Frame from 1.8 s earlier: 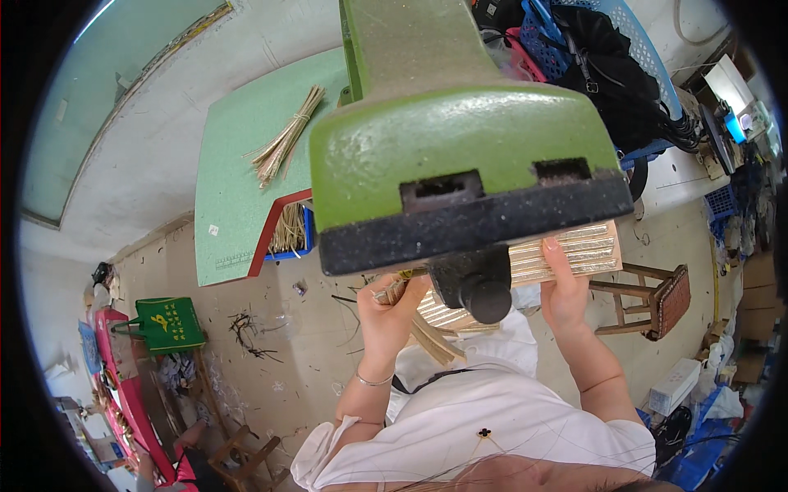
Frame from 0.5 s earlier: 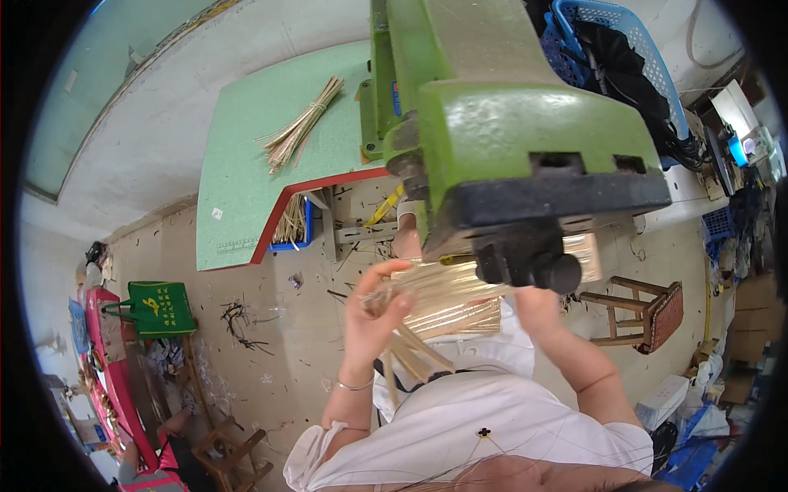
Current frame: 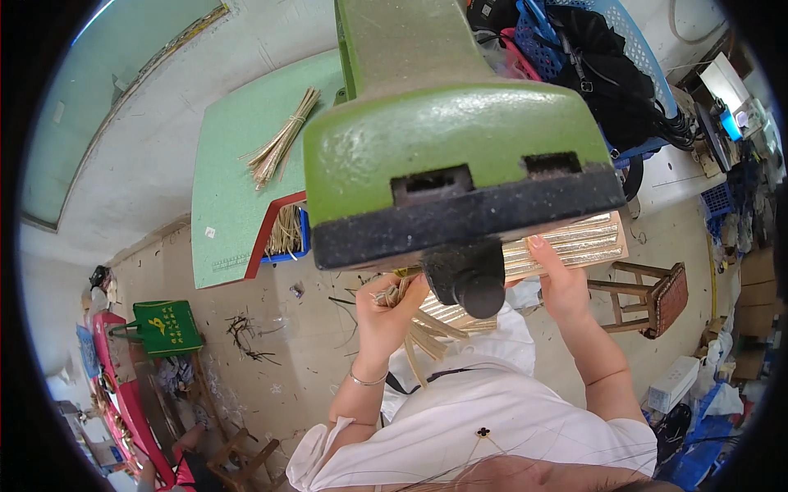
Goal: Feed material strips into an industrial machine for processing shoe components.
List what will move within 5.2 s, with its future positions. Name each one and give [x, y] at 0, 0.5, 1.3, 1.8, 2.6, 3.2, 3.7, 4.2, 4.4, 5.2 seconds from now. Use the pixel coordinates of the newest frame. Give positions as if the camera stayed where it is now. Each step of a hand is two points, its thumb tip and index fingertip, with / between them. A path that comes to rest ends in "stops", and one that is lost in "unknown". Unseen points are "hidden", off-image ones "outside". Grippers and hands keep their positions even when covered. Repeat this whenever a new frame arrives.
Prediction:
gold striped sheet: [542, 252] [521, 255] [343, 304] [543, 243] [543, 242] [531, 253] [347, 288] [434, 336] [458, 337] [473, 329]
bunch of thin gold strips: [421, 330] [411, 325] [321, 344] [421, 335] [414, 325] [392, 313] [325, 335] [361, 363] [379, 361] [386, 354]
left hand: [421, 277]/[423, 277] [393, 275]/[399, 275] [259, 304]/[269, 319] [426, 283]/[426, 282] [389, 271]/[393, 281] [360, 264]/[364, 271] [261, 294]/[272, 303] [391, 355]/[372, 340] [401, 342]/[397, 332] [417, 335]/[414, 326]
right hand: [534, 242]/[530, 235] [509, 250]/[498, 244] [368, 305]/[360, 301] [533, 240]/[520, 238] [513, 234]/[497, 231] [479, 259]/[469, 252] [380, 295]/[366, 293] [476, 343]/[464, 342] [516, 349]/[506, 347] [532, 319]/[516, 314]

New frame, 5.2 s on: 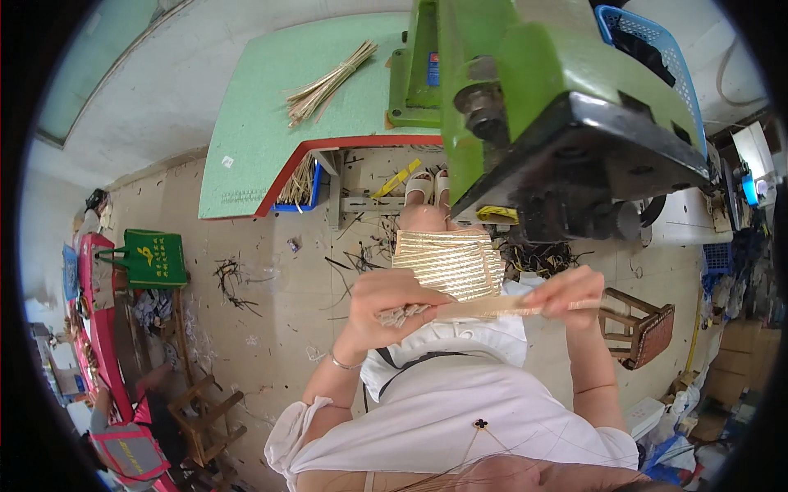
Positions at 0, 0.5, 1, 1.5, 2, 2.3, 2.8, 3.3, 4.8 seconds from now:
gold striped sheet: [499, 305] [566, 227] [563, 226] [562, 227] [389, 222] hidden hidden hidden hidden
bunch of thin gold strips: [404, 316] [461, 298] [451, 298] [427, 274] [354, 272] [318, 241] [469, 294] [516, 305] [611, 246]
left hand: [439, 302]/[439, 292] [468, 237]/[467, 238] [452, 233]/[448, 242] [405, 218]/[405, 231] [293, 210]/[296, 220] [250, 228]/[259, 228] [475, 327]/[471, 322] [465, 248]/[465, 240] [429, 243]/[433, 239]
right hand: [558, 305]/[543, 298] [576, 215]/[556, 212] [561, 215]/[544, 208] [522, 222]/[513, 217] [503, 228]/[490, 230] [452, 270]/[440, 273] [469, 234]/[444, 237] [494, 285]/[491, 281] [556, 219]/[563, 227]

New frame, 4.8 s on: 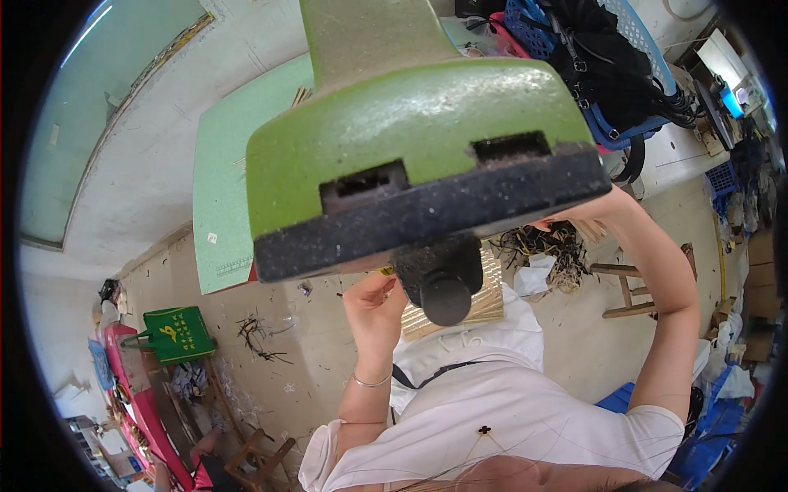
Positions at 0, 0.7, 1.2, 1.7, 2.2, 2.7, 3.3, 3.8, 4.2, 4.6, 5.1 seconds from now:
bunch of thin gold strips: [586, 226] [533, 255] [528, 286] [497, 293] [508, 294] [570, 259] [570, 264] [559, 273] [526, 282] [532, 283] [507, 320]
few thin gold strips: [389, 273] [344, 290] [282, 312] hidden hidden hidden hidden hidden [339, 336] [303, 337] hidden
left hand: [401, 274]/[404, 268] [295, 317]/[308, 312] [255, 328]/[265, 332] [438, 273]/[435, 272] [404, 272]/[401, 273] [414, 268]/[418, 270] [396, 274]/[391, 272] [353, 295]/[337, 281] [282, 324]/[284, 331] [263, 327]/[261, 325] [436, 276]/[432, 273]
right hand: [517, 218]/[530, 220] [463, 234]/[449, 205] [473, 236]/[476, 246] [471, 287]/[461, 275] [465, 296]/[453, 279] [497, 239]/[499, 229] [484, 244]/[486, 233] [450, 242]/[449, 232] [454, 242]/[450, 222] [465, 233]/[477, 247] [482, 275]/[471, 281]

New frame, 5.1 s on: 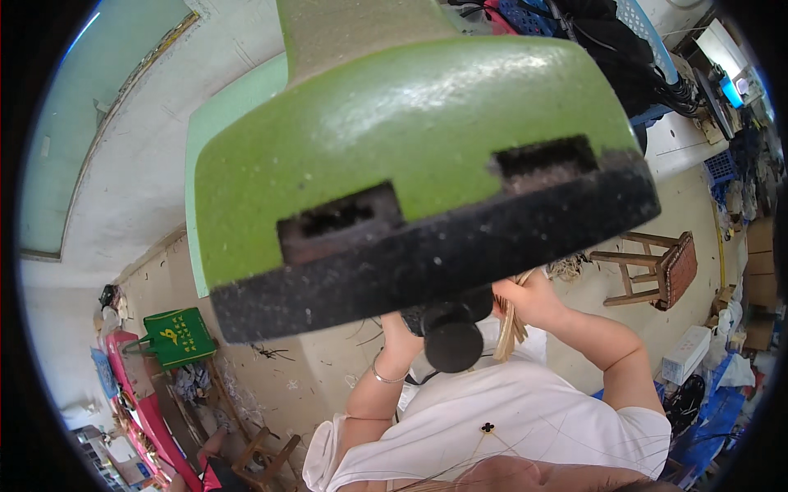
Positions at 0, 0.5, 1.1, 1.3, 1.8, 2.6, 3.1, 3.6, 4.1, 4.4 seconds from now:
bunch of thin gold strips: [511, 317] [506, 326] [564, 266] [560, 268] [552, 274] [536, 284] [509, 320] [502, 326] hidden hidden
left hand: [436, 272]/[432, 269] [424, 271]/[411, 257] [404, 275]/[397, 270] [408, 265]/[400, 257] [353, 295]/[341, 280] [249, 330]/[246, 326] [436, 272]/[428, 265] [417, 275]/[407, 269] [412, 271]/[400, 266] [412, 270]/[397, 258]
right hand: [484, 271]/[472, 277] [483, 282]/[474, 287] [508, 247]/[507, 233] [520, 223]/[523, 213] [477, 240]/[474, 226] [468, 228]/[470, 231] [477, 280]/[466, 264] [472, 286]/[457, 267] [500, 268]/[492, 256] [507, 232]/[504, 225]

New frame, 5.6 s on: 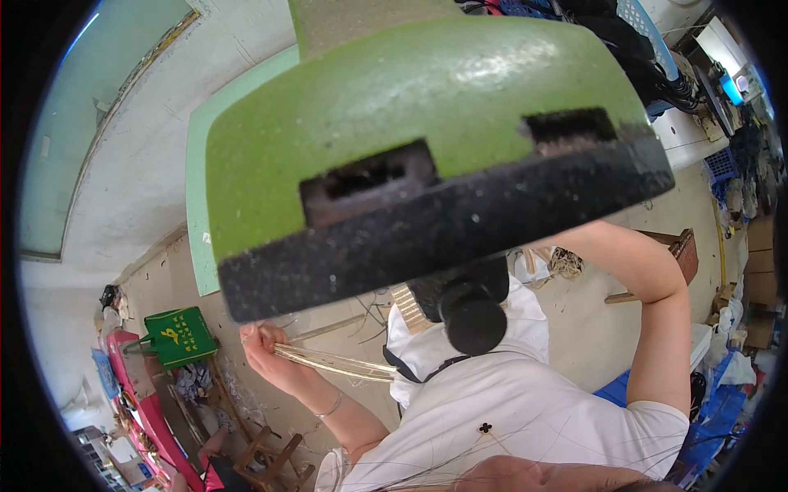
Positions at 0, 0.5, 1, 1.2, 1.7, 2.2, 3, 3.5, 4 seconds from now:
bunch of thin gold strips: [536, 258] [530, 302] [518, 326] [517, 331] [576, 259] hidden hidden hidden hidden
few thin gold strips: [330, 360] [453, 350] hidden hidden hidden hidden hidden [403, 358] [381, 338]
left hand: [255, 326]/[261, 333] [442, 277]/[433, 266] [422, 263]/[409, 257] [413, 267]/[401, 262] [410, 260]/[401, 256] [406, 266]/[396, 254] [393, 273]/[375, 257] [296, 315]/[291, 314] [239, 333]/[243, 322]
right hand: [458, 233]/[465, 213] [487, 268]/[473, 277] [489, 289]/[462, 283] [486, 292]/[461, 289] [516, 236]/[523, 235] [511, 230]/[536, 234] [486, 236]/[491, 229] [469, 235]/[459, 212] [465, 244]/[460, 222]

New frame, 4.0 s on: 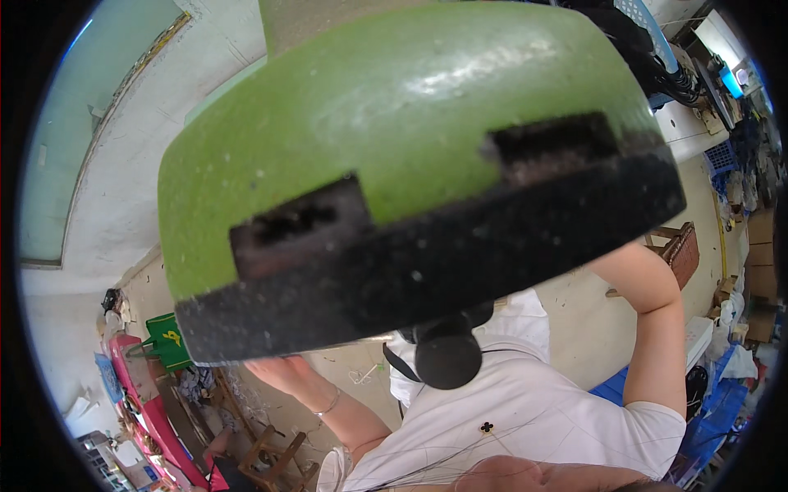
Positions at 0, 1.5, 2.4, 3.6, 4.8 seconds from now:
bunch of thin gold strips: hidden [555, 295] [573, 262] [534, 312] hidden
few thin gold strips: [379, 338] [432, 344] [409, 335] [436, 349] hidden
left hand: [237, 338]/[241, 326] [405, 269]/[395, 263] [388, 273]/[375, 261] [428, 279]/[419, 264] [408, 263]/[398, 254]
right hand: [459, 243]/[453, 221] [504, 263]/[503, 256] [482, 240]/[488, 233] [484, 259]/[465, 277] [494, 233]/[503, 240]

